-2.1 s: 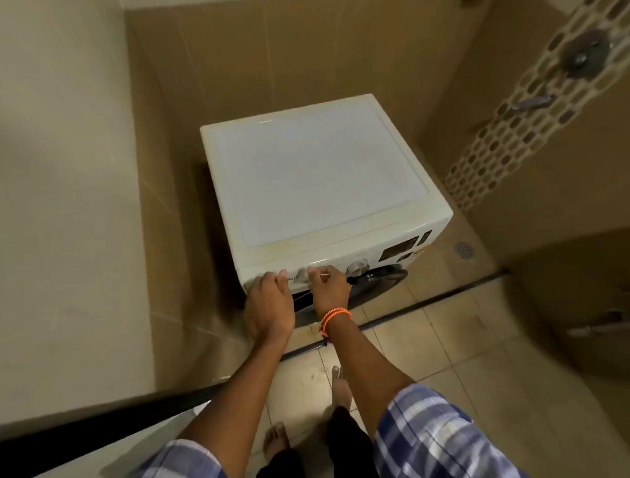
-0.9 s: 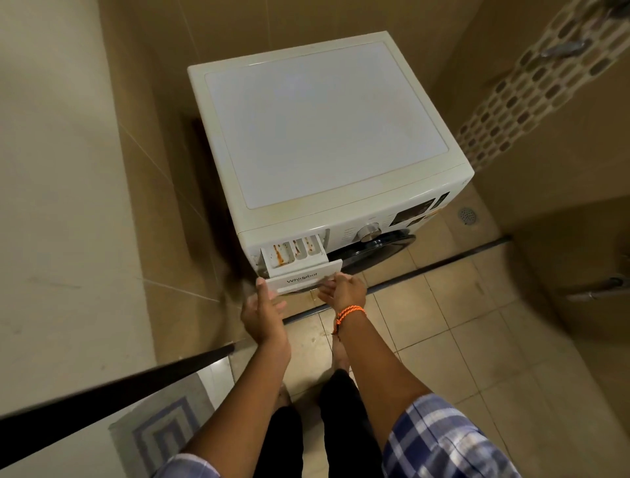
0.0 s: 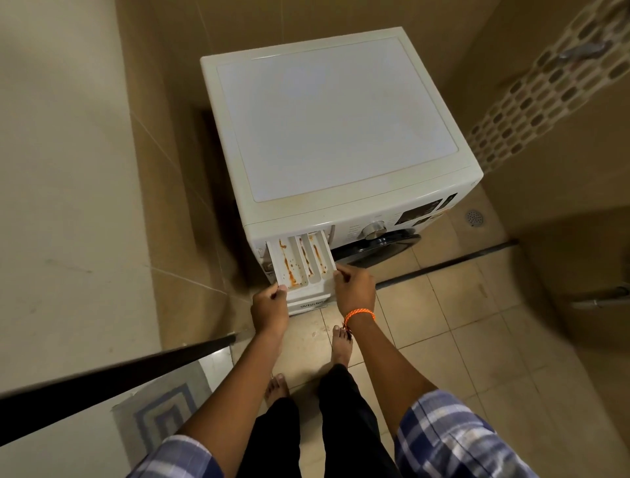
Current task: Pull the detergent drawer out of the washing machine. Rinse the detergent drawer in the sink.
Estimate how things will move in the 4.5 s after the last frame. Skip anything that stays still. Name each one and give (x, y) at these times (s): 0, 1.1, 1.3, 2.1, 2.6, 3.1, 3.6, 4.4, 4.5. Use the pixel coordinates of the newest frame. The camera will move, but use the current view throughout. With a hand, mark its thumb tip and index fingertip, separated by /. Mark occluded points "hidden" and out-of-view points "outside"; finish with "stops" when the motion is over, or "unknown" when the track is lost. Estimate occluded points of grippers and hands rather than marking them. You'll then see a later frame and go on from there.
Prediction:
white detergent drawer: (303, 268) (305, 285) (307, 299) (464, 271) outside outside outside outside outside
left hand: (282, 287)/(279, 281) (279, 280)/(287, 281) (282, 298)/(290, 299) (440, 249)/(447, 256) (626, 225)/(625, 232) outside outside outside outside
right hand: (338, 274)/(335, 266) (326, 278)/(323, 257) (334, 298)/(335, 269) (501, 279)/(487, 269) outside outside outside outside outside

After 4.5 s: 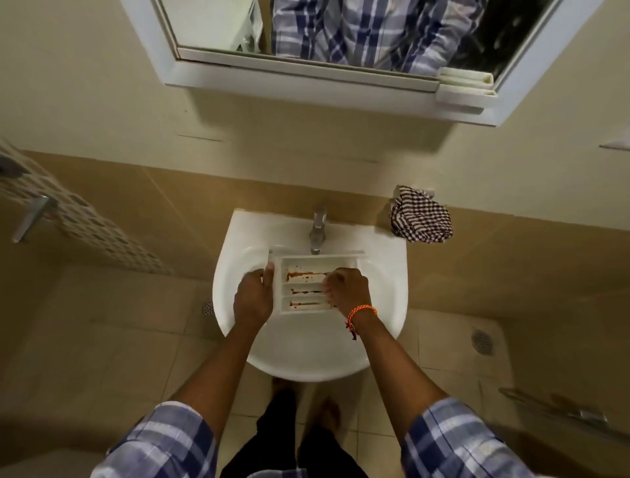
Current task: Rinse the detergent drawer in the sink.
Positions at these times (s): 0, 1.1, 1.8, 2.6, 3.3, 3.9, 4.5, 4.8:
white detergent drawer: (313, 284) (308, 297) (305, 276) (305, 274) (303, 276) (302, 278) (311, 279) (308, 277)
left hand: (269, 262)/(275, 287) (278, 255)/(275, 272) (270, 251)/(271, 272) (266, 254)/(274, 272) (265, 259)/(272, 277) (267, 261)/(273, 277) (270, 261)/(273, 275) (273, 256)/(276, 279)
right hand: (334, 279)/(323, 289) (315, 232)/(328, 211) (318, 231)/(327, 211) (324, 225)/(325, 207) (319, 267)/(317, 269) (315, 266)/(318, 265) (289, 279)/(284, 272) (305, 269)/(309, 267)

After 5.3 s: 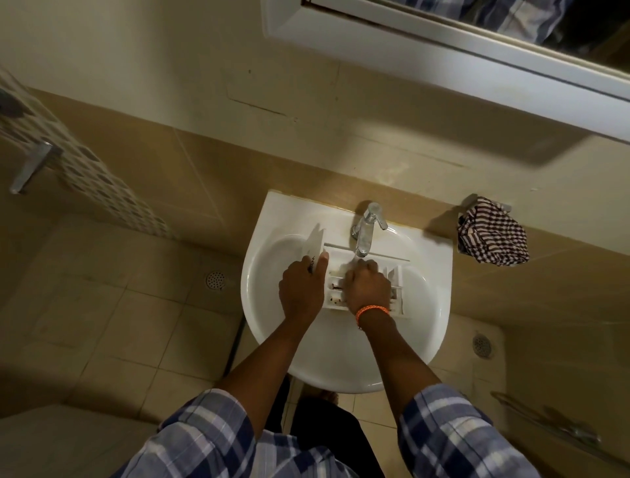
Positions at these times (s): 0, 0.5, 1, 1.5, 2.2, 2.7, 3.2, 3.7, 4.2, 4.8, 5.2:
left hand: (322, 252)/(317, 275) (314, 256)/(313, 274) (318, 250)/(310, 265) (311, 243)/(307, 253) (331, 238)/(321, 248) (329, 241)/(321, 250) (331, 242)/(320, 251) (331, 242)/(320, 253) (329, 241)/(320, 252) (325, 240)/(318, 250) (321, 237)/(314, 251)
right hand: (351, 270)/(355, 267) (335, 265)/(334, 266) (337, 268)/(330, 273) (343, 266)/(333, 267) (373, 271)/(366, 275) (372, 270)/(369, 271) (374, 272)/(371, 274) (363, 265)/(359, 269) (346, 256)/(344, 260) (347, 264)/(340, 264) (345, 264)/(338, 267)

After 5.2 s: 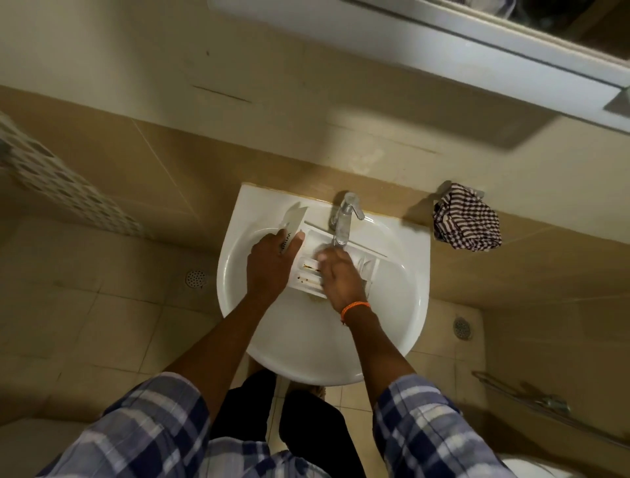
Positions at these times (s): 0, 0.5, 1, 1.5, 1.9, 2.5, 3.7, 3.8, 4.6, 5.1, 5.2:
white detergent drawer: (327, 265) (290, 275) (306, 256) (353, 264) (344, 287) (336, 272) (333, 255) (334, 254) (336, 260) (336, 260) (330, 258)
left hand: (298, 230)/(292, 245) (294, 242)/(262, 233) (326, 255)/(307, 215) (345, 292)/(364, 271) (300, 257)/(310, 241) (287, 260)/(292, 264) (290, 243)/(296, 251) (292, 242)/(297, 249) (293, 251)/(295, 255) (296, 257)/(298, 263) (287, 262)/(294, 267)
right hand: (324, 256)/(317, 260) (332, 271)/(323, 273) (315, 259)/(320, 198) (336, 296)/(374, 244) (361, 310)/(398, 282) (374, 284)/(389, 273) (346, 277)/(350, 258) (333, 276)/(338, 252) (347, 268)/(352, 264) (345, 262)/(351, 254) (312, 269)/(318, 250)

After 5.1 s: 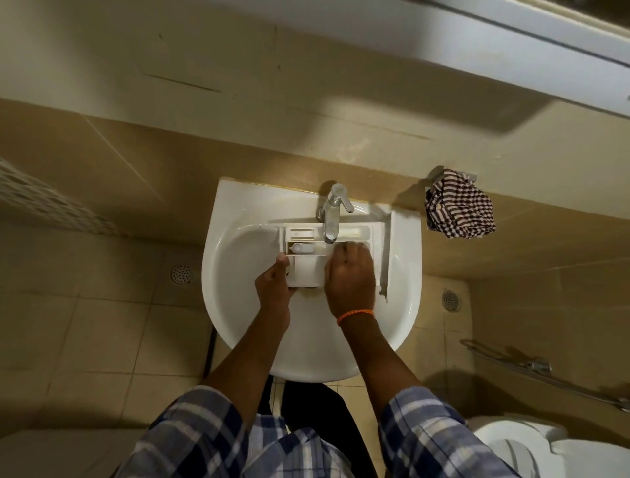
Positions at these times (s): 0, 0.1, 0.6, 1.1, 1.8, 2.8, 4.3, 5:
white detergent drawer: (327, 254) (320, 252) (320, 254) (319, 255) (320, 259) stops
left hand: (285, 254)/(287, 259) (275, 260)/(283, 264) (273, 258)/(281, 261) (271, 257)/(274, 261) (269, 259)/(272, 262) (271, 276)/(281, 280) (279, 257)/(289, 269) (274, 263)/(284, 272)
right hand: (336, 257)/(342, 248) (302, 266)/(308, 246) (307, 264)/(312, 249) (331, 255)/(333, 254) (336, 264)/(342, 250) (307, 264)/(318, 248) (329, 262)/(341, 243) (331, 257)/(335, 244)

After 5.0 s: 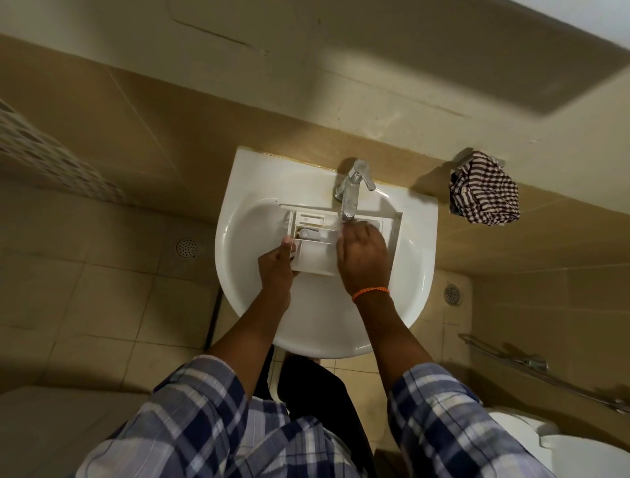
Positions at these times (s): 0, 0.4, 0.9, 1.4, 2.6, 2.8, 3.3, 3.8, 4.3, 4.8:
white detergent drawer: (335, 242) (337, 246) (341, 246) (335, 240) (338, 230) (348, 232) (347, 232) (342, 232) (346, 235) (338, 252)
left hand: (287, 238)/(296, 248) (291, 239)/(298, 246) (291, 235)/(298, 241) (289, 228)/(296, 234) (290, 217)/(299, 217) (296, 219)/(305, 224) (294, 222)/(301, 225) (290, 222)/(297, 225) (292, 223)/(297, 226) (286, 237)/(297, 246)
right hand: (347, 235)/(351, 223) (349, 233)/(356, 229) (325, 243)/(335, 226) (340, 257)/(351, 242) (337, 233)/(345, 227) (334, 234)/(346, 228) (317, 237)/(331, 226) (340, 234)/(344, 232) (348, 236)/(353, 238) (346, 249)/(346, 254)

